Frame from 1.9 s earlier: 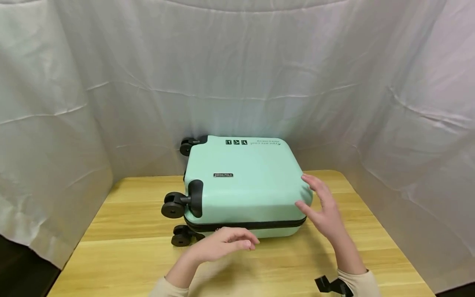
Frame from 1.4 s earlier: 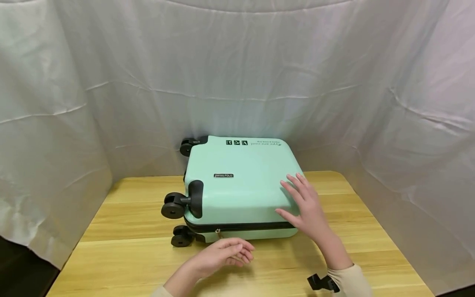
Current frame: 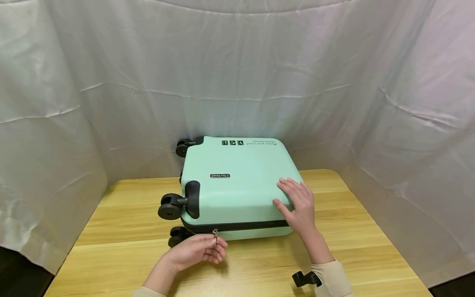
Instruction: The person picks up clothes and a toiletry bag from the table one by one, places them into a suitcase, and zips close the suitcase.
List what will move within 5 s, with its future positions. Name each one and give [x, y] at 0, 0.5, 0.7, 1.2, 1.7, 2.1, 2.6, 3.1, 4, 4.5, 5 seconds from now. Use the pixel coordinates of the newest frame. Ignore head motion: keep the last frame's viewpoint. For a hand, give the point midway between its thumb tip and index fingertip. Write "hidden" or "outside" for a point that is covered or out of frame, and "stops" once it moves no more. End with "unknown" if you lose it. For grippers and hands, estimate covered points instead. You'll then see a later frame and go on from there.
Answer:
metal zipper pull: [216, 236] [214, 233] [213, 232] [214, 233] [212, 233] [208, 233] [198, 234] [188, 233] stops
left hand: [222, 244] [218, 243] [215, 240] [214, 238] [211, 238] [207, 239] [196, 239] [185, 238] stops
right hand: [277, 192] [274, 197] [273, 198] [273, 198] [276, 197] [276, 197] [276, 197] [276, 198] [254, 199] [220, 200] [202, 202]

